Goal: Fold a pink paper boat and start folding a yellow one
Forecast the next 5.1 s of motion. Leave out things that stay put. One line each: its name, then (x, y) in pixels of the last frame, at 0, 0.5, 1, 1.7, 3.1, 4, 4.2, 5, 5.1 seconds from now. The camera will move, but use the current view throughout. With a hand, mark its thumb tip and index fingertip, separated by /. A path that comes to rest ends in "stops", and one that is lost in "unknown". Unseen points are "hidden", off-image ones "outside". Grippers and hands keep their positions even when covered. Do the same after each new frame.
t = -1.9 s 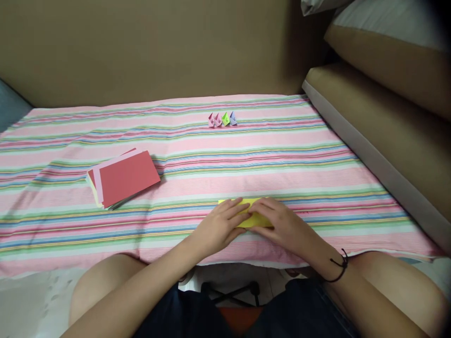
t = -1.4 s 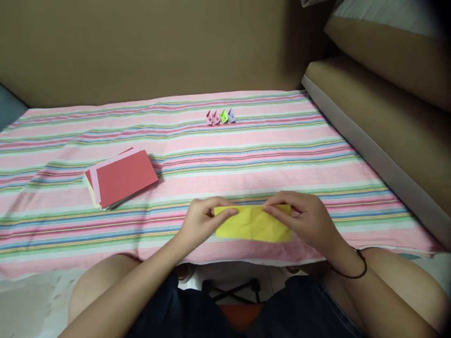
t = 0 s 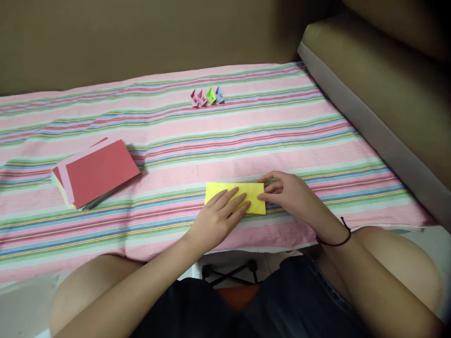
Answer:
left hand: (240, 214)/(251, 205) (241, 217)/(256, 210) (242, 218)/(259, 210) (250, 232)/(256, 211) (252, 233)/(256, 214) (254, 238)/(257, 217) (253, 238)/(257, 217) (253, 237)/(257, 213) (253, 237)/(257, 213)
right hand: (259, 196)/(259, 184) (260, 199)/(258, 183) (260, 198)/(258, 183) (262, 192)/(249, 188) (208, 207)/(208, 194) (207, 205)/(210, 194) (207, 205)/(210, 194) (207, 205)/(209, 193) (206, 203)/(206, 188)

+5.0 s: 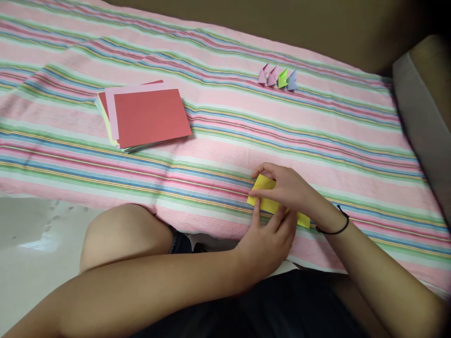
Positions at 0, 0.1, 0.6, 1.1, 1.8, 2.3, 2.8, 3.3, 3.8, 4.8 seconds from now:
left hand: (291, 240)/(300, 217) (291, 239)/(299, 218) (292, 239)/(300, 217) (292, 239)/(303, 217) (276, 237)/(299, 219) (281, 232)/(301, 223) (284, 233)/(299, 220) (283, 234)/(298, 221) (283, 234)/(298, 220) (281, 230)/(299, 211)
right hand: (250, 191)/(253, 179) (253, 189)/(254, 173) (321, 216)/(318, 216) (329, 213)/(323, 215) (305, 217)/(291, 198) (289, 204)/(277, 185) (296, 200)/(276, 186) (294, 194)/(264, 179) (292, 193)/(262, 174) (280, 202)/(283, 186)

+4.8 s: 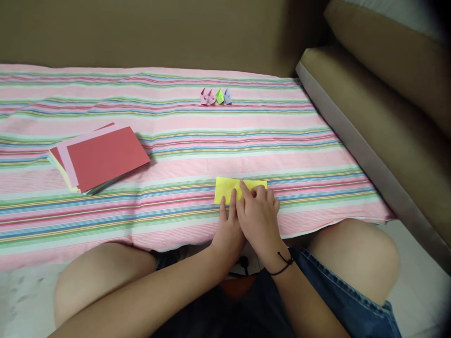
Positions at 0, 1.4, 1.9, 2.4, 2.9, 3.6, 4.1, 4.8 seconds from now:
left hand: (253, 220)/(260, 199) (254, 222)/(269, 209) (251, 222)/(266, 207) (248, 223)/(264, 205) (253, 230)/(261, 203) (237, 199)/(243, 181) (219, 193)/(231, 180) (230, 194)/(233, 180)
right hand: (242, 197)/(242, 183) (257, 196)/(258, 182) (258, 197)/(258, 183) (267, 196)/(267, 180) (274, 192)/(262, 179) (292, 198)/(280, 187) (250, 200)/(241, 187) (257, 196)/(242, 184)

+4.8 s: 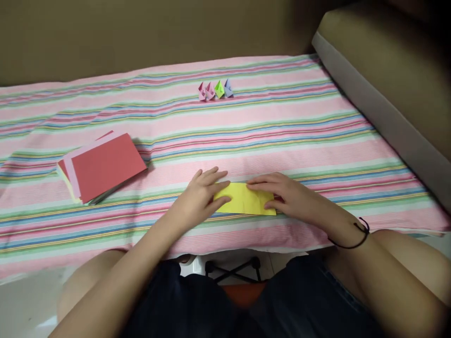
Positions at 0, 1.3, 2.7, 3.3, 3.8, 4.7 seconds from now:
yellow paper sheet: (245, 199) (247, 198) (244, 207) (265, 194) (248, 192) (258, 192)
left hand: (229, 201)/(234, 184) (237, 194)/(236, 181) (240, 194)/(242, 196) (211, 178)/(214, 181) (232, 189)/(241, 183) (251, 205)/(261, 194)
right hand: (262, 202)/(244, 188) (251, 188)/(249, 185) (254, 193)/(252, 195) (276, 180)/(274, 185) (257, 189)/(245, 178) (291, 189)/(269, 179)

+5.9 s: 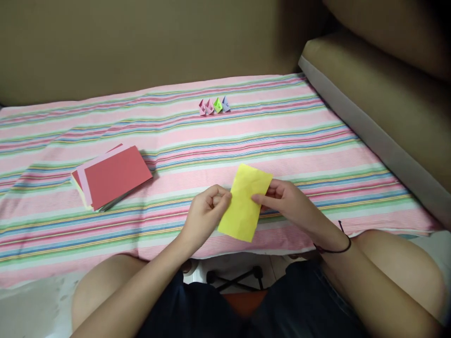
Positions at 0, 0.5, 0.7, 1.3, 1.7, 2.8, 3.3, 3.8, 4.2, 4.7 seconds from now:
left hand: (233, 194)/(230, 203) (238, 202)/(233, 211) (236, 206)/(231, 216) (227, 200)/(224, 205) (245, 217)/(242, 192) (225, 190)/(218, 187) (225, 195)/(223, 194) (229, 199)/(227, 188) (228, 191)/(233, 192) (227, 201)/(236, 192)
right hand: (254, 196)/(247, 189) (253, 201)/(249, 192) (252, 201)/(252, 179) (252, 226)/(240, 210) (266, 208)/(255, 214) (260, 196)/(252, 190) (260, 191)/(256, 175) (258, 192)/(258, 173) (260, 185)/(260, 169) (259, 192)/(256, 177)

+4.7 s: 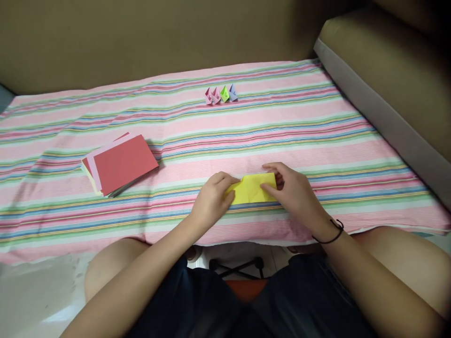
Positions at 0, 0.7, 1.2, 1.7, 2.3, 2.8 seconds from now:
left hand: (231, 191)/(241, 182) (239, 197)/(250, 192) (237, 199)/(249, 193) (236, 199)/(251, 190) (235, 196)/(248, 193) (236, 195)/(242, 186)
right hand: (264, 183)/(261, 167) (260, 187)/(245, 178) (260, 188)/(244, 178) (253, 191)/(245, 179) (246, 194)/(244, 180) (253, 190)/(243, 178)

